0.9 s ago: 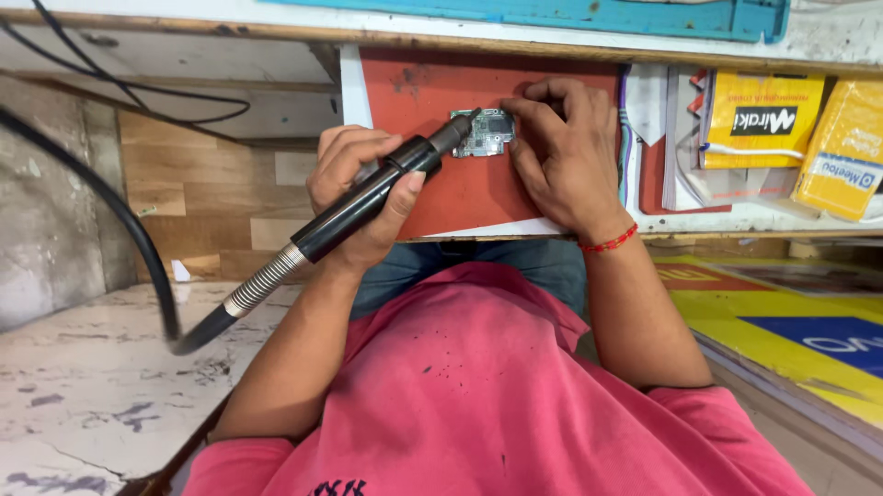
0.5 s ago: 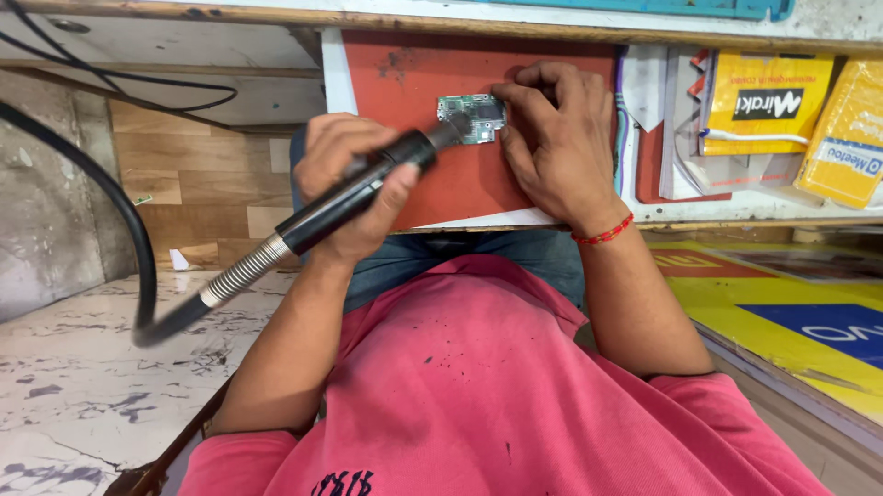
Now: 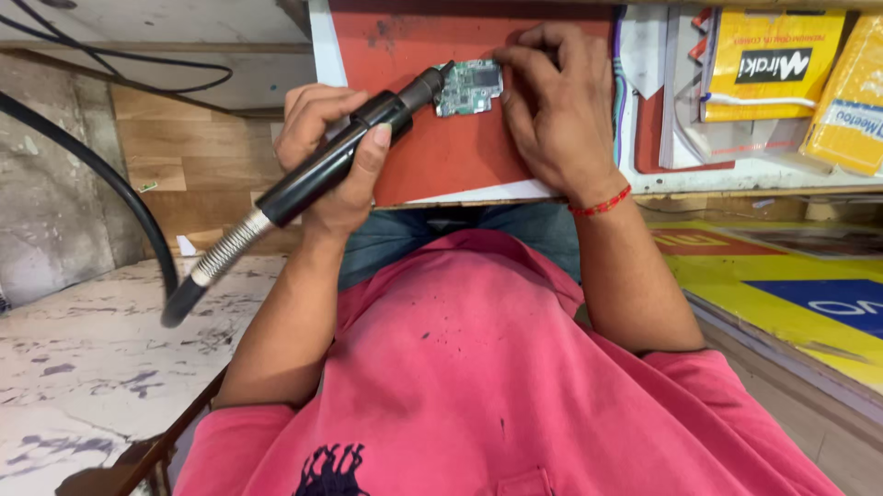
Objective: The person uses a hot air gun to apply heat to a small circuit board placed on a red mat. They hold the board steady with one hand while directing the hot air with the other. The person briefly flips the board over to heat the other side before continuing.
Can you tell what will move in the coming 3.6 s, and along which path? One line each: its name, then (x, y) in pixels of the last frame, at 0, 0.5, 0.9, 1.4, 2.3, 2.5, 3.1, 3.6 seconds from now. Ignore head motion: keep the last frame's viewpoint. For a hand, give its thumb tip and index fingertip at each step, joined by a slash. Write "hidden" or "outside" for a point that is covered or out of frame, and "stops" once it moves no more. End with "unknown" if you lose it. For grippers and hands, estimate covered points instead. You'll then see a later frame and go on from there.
black hot air gun: (331, 161) (327, 188) (335, 191) (342, 197) (346, 190) (335, 198) (300, 194) (313, 197)
small green circuit board: (468, 87) (473, 86) (473, 87) (468, 87) (462, 93) (462, 95) (460, 93) (463, 114)
left hand: (396, 141)/(369, 117) (382, 149)/(365, 129) (393, 155)/(364, 126) (407, 167)/(382, 131) (416, 174)/(393, 135) (406, 179)/(383, 144) (375, 184)/(347, 143) (382, 175)/(353, 137)
right hand: (507, 91)/(497, 61) (496, 112)/(490, 54) (504, 109)/(495, 52) (507, 104)/(497, 51) (503, 101)/(497, 75) (509, 103)/(499, 75) (504, 103)/(498, 74) (493, 110)/(485, 69)

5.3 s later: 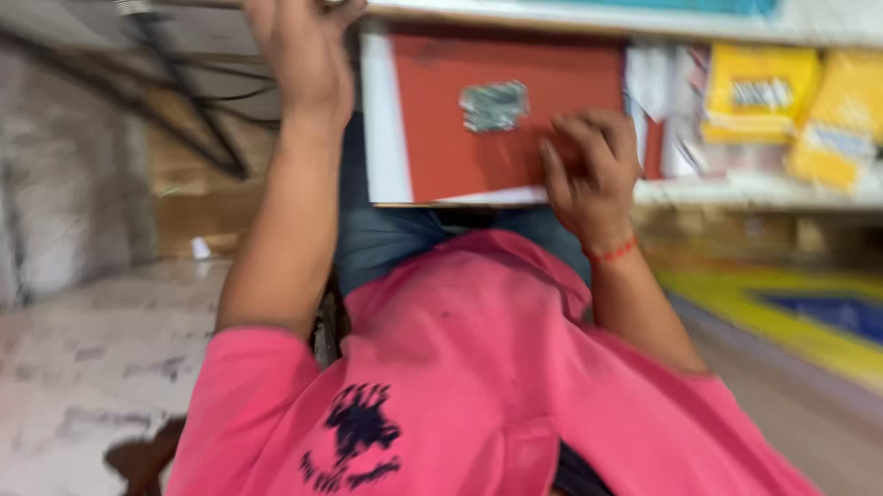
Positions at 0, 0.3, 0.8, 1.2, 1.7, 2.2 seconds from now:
purple and teal toothbrush: hidden (626, 102) (612, 140) (596, 124) (546, 150) (545, 158)
left hand: outside (501, 145)/(485, 89) (494, 126)/(480, 86) (494, 134)/(480, 100) (494, 133)/(479, 72) (497, 146)/(481, 102)
right hand: (547, 148)/(561, 126) (613, 133)/(638, 112) (632, 161)/(627, 139) (597, 142)/(590, 117) (553, 157)/(524, 118) (558, 160)/(529, 118)

